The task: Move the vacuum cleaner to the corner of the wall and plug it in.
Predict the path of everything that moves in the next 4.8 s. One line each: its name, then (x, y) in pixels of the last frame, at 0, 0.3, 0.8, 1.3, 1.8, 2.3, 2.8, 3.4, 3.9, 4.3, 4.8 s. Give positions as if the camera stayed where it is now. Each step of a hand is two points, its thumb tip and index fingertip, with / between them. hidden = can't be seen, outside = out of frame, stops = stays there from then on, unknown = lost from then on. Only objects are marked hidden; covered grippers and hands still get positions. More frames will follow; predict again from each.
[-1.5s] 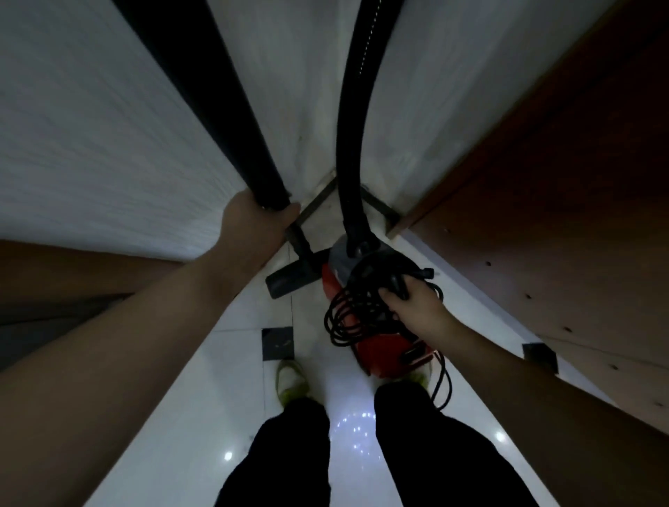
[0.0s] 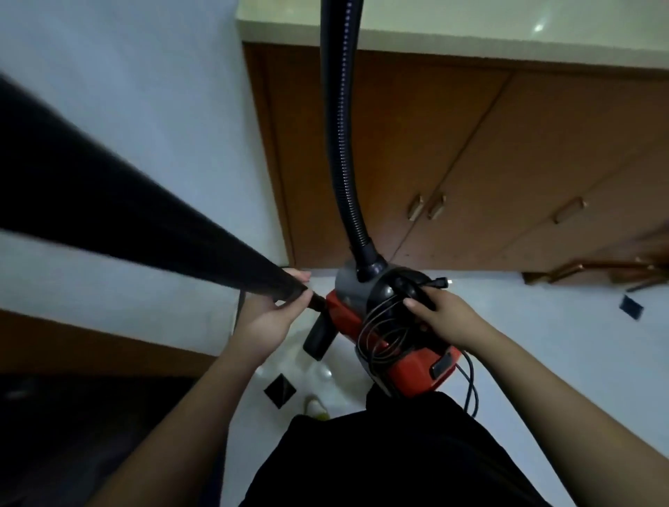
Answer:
red canister vacuum cleaner: (391, 326) (481, 380) outside outside outside outside outside outside outside outside outside
black vacuum wand with floor nozzle: (225, 259) (389, 243) outside outside outside outside outside outside outside outside outside
black power cord with plug: (389, 329) (474, 379) outside outside outside outside outside outside outside outside outside
left hand: (309, 294)/(311, 281) (417, 304)/(422, 295) outside outside outside outside outside outside outside outside outside
right hand: (403, 299)/(405, 299) (498, 348)/(503, 361) outside outside outside outside outside outside outside outside outside

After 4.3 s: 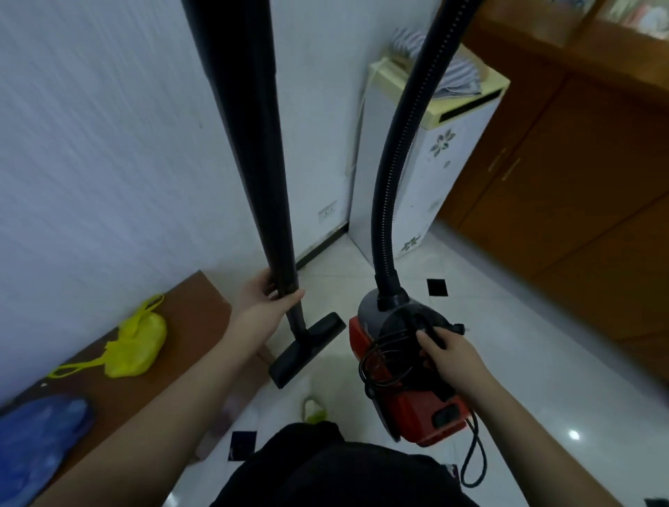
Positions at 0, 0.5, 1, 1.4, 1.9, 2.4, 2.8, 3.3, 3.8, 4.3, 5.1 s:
red canister vacuum cleaner: (408, 368) (386, 262) (365, 233) (341, 257) (332, 284) (323, 287) (321, 288) (320, 287) (326, 289) stops
black vacuum wand with floor nozzle: (270, 220) (239, 149) (232, 164) (241, 204) (255, 237) (263, 235) (265, 236) (276, 241) stops
black power cord with plug: (391, 361) (370, 263) (353, 242) (334, 266) (327, 297) (316, 300) (315, 301) (316, 301) (341, 280) (356, 257) (367, 226)
left hand: (303, 292)/(292, 271) (287, 220)/(274, 211) (279, 217)/(271, 212) (275, 241)/(268, 239) (282, 263)/(276, 263) (281, 259)/(275, 258) (281, 254)/(275, 256) (286, 280)/(281, 278) (321, 285)/(323, 277) (332, 272)/(327, 268) (361, 230)/(363, 228)
right hand: (417, 332)/(416, 345) (389, 234)/(388, 245) (364, 225)/(364, 228) (339, 250)/(344, 255) (331, 283)/(337, 284) (324, 287)/(329, 289) (329, 293)/(329, 289) (326, 280)/(327, 290) (333, 280)/(333, 286) (363, 251)/(361, 250) (368, 220)/(364, 226)

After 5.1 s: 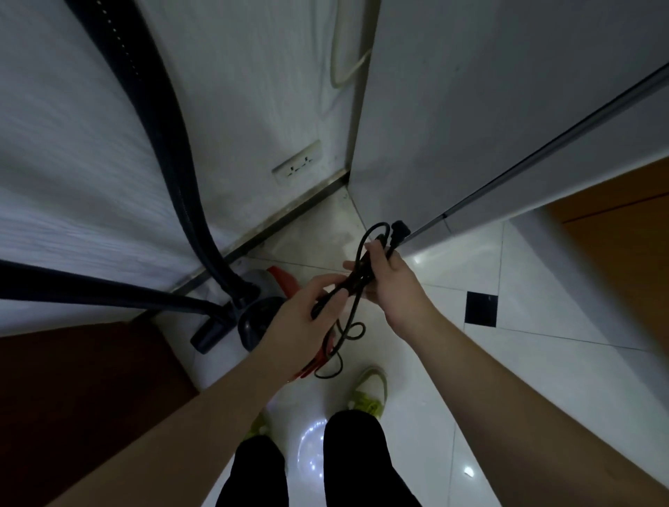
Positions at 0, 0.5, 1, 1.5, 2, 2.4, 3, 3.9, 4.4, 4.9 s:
black power cord with plug: (364, 267) (381, 244) (316, 193) (297, 203) (293, 202) (292, 198) (293, 203) stops
left hand: (342, 290)/(350, 279) (340, 293)/(334, 284) (279, 226)/(281, 218) (219, 197)/(202, 194) (207, 187)/(171, 165) (213, 189)/(174, 166) (208, 184)/(175, 171) (205, 183)/(172, 171) (206, 183)/(172, 172) (211, 183)/(178, 165)
right hand: (373, 241)/(362, 248) (365, 220)/(353, 217) (325, 190)/(307, 202) (312, 191)/(303, 204) (308, 185)/(300, 192) (307, 183)/(299, 189) (303, 181)/(298, 188) (303, 184)/(297, 188) (301, 183)/(292, 188) (298, 177)/(293, 186)

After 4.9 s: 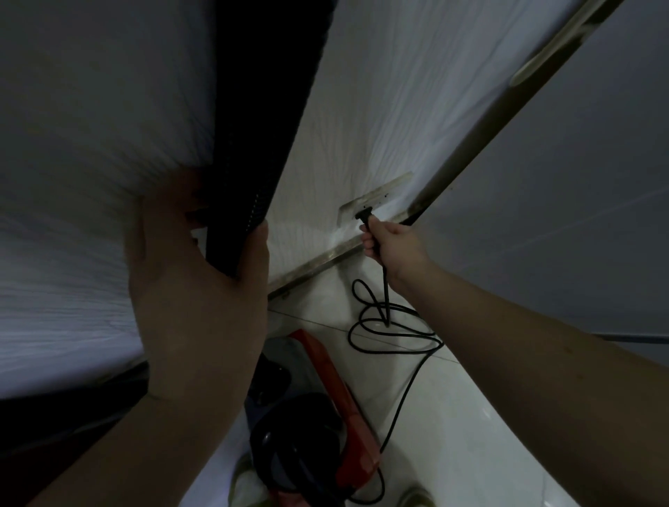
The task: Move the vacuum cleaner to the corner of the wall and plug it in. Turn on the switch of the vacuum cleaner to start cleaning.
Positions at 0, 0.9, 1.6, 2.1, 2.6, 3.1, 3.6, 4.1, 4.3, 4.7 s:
red canister vacuum cleaner: (307, 426) (306, 419) (327, 442) outside outside hidden hidden hidden hidden hidden
black power cord with plug: (383, 267) (409, 317) stops
left hand: (269, 219)/(215, 179) (253, 220)/(198, 201) (118, 401)/(51, 353) unknown
right hand: (370, 218)/(361, 230) (289, 460)/(316, 419) (310, 491)/(323, 477) outside unknown

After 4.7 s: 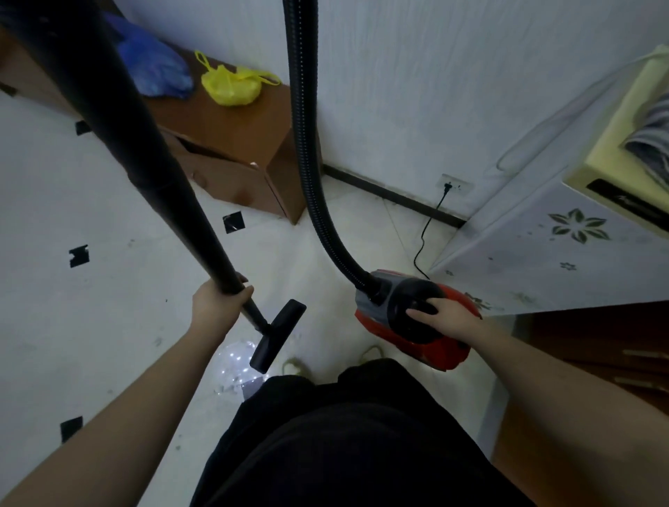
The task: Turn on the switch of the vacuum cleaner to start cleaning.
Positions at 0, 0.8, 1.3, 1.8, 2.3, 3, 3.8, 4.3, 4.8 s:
red canister vacuum cleaner: (416, 316) (401, 408) (436, 472) (428, 447) (411, 394) (403, 378) stops
black vacuum wand with floor nozzle: (188, 220) (117, 409) (215, 432) (303, 413) (320, 371) (337, 373) (329, 367) (324, 362) (320, 361)
left hand: (249, 287)/(246, 281) (189, 436)/(187, 427) (250, 471)/(248, 461) (327, 436)/(327, 429) (329, 392)/(329, 386) (347, 387)/(345, 381) unknown
right hand: (405, 311)/(415, 318) (408, 431)/(419, 423) (450, 500)/(458, 491) (442, 469)/(445, 461) (416, 410)/(420, 402) (426, 410)/(442, 395) unknown

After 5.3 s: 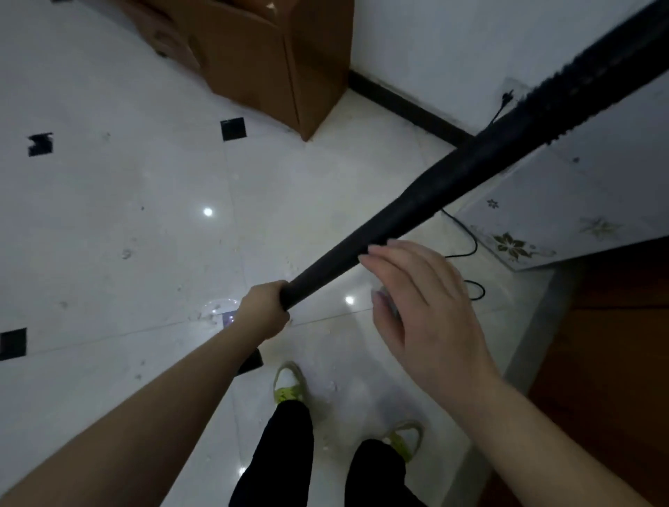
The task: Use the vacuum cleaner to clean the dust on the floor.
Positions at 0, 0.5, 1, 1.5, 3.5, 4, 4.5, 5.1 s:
black vacuum wand with floor nozzle: (355, 246) (277, 344) (145, 365) (196, 317) (344, 396) (369, 471) outside outside
left hand: (282, 312)/(291, 296) (216, 358)/(239, 345) (149, 343)/(153, 339) (260, 317)/(258, 316) unknown
right hand: (379, 288)/(368, 252) (405, 337)/(403, 305) (233, 499)/(263, 481) (253, 450)/(281, 469) (346, 497)/outside outside outside outside

